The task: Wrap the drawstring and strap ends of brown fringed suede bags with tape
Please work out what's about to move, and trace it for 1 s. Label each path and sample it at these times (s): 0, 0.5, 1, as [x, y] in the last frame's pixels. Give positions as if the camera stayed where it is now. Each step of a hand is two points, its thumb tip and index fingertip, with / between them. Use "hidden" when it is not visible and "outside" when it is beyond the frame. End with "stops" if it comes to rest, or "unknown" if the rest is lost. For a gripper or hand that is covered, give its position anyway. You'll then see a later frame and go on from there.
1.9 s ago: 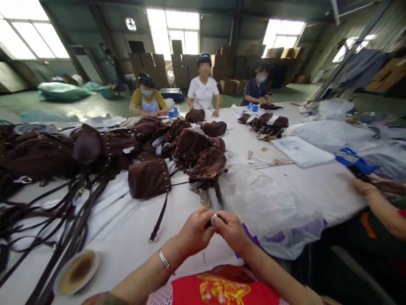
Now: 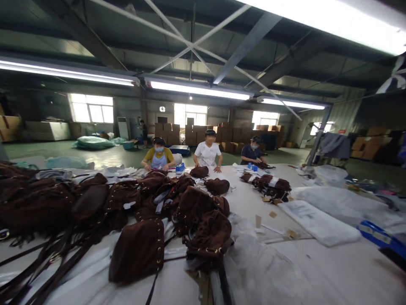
right hand: [198, 290]/[194, 281] outside outside

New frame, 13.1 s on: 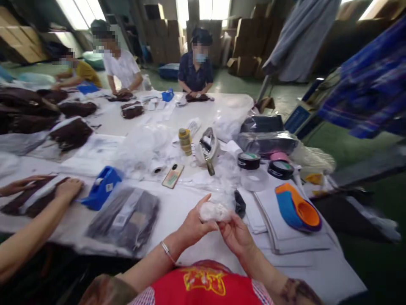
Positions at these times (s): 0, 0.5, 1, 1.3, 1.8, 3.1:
small roll of clear tape: [209, 211] [192, 219] [199, 221] [199, 219] [204, 219] [236, 226]
clear plastic tape wrapper: [219, 212] [202, 219] [206, 226] [209, 221] hidden hidden
left hand: [220, 227]/[211, 195] [196, 226]/[195, 220] [199, 225]/[198, 223] [201, 226]/[200, 221] [201, 224]/[203, 219] [239, 239]/[241, 232]
right hand: [229, 211]/[226, 206] [201, 221]/[198, 210] [210, 227]/[208, 234] [211, 226]/[209, 228] [202, 224]/[203, 229] [236, 226]/[237, 211]

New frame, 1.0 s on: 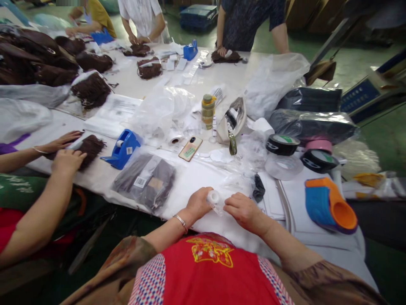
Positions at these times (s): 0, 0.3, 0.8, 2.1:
small roll of clear tape: [214, 197] [214, 195] [219, 196] [257, 211]
left hand: [214, 201]/[214, 199] [216, 202]/[215, 197] [216, 201]/[218, 196] [257, 224]/[261, 218]
right hand: [229, 208]/[226, 213] [231, 206]/[228, 207] [217, 201]/[218, 205] [260, 213]/[260, 197]

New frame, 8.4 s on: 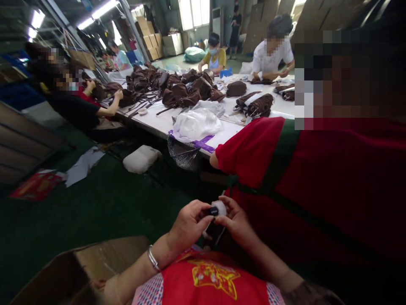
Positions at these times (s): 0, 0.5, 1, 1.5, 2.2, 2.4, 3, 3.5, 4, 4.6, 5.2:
black tape dispenser spindle: [213, 211] [185, 206] [121, 184] [113, 169] [124, 136] [123, 130] [132, 119] [152, 113] [161, 106] [162, 102] hidden
small roll of clear tape: [219, 209] [190, 206] [126, 183] [120, 168] [129, 136] [128, 131] [134, 118] [153, 112] [162, 105] [163, 102] [162, 110]
left hand: [211, 217]/[213, 210] [184, 211]/[185, 209] [118, 187]/[124, 187] [111, 168]/[116, 172] [124, 136]/[124, 139] [123, 131]/[123, 132] [131, 118]/[135, 116] [150, 113]/[155, 112] [160, 107]/[163, 105] [162, 102]/[163, 102] [161, 111]/[163, 111]
right hand: [216, 219]/[218, 202] [188, 216]/[187, 200] [120, 188]/[131, 179] [116, 172]/[123, 164] [128, 139]/[128, 133] [128, 133]/[128, 128] [132, 120]/[135, 118] [152, 112]/[153, 112] [162, 106]/[162, 105] [162, 101]/[163, 102] [161, 110]/[162, 109]

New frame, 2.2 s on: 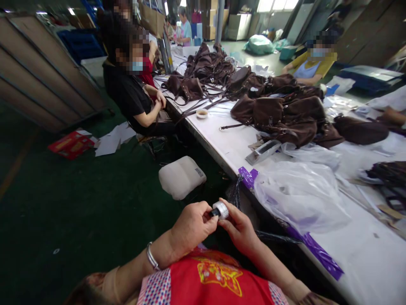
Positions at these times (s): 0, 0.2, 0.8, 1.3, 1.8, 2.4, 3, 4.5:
black tape dispenser spindle: [215, 213] [210, 188] [219, 156] [247, 148] [267, 142] [250, 121] hidden [261, 137]
small roll of clear tape: [221, 210] [215, 187] [222, 154] [248, 146] [269, 141] [251, 120] [238, 128] [262, 137]
left hand: [217, 217]/[214, 220] [210, 192]/[209, 193] [220, 156]/[223, 148] [245, 148]/[249, 145] [263, 141]/[270, 140] [249, 120]/[251, 121] [236, 128]/[239, 129] [218, 138]/[221, 137]
right hand: [220, 220]/[219, 200] [215, 195]/[215, 179] [219, 159]/[221, 151] [250, 149]/[247, 146] [269, 144]/[267, 140] [252, 121]/[250, 121] [238, 128]/[238, 126] [258, 140]/[267, 133]

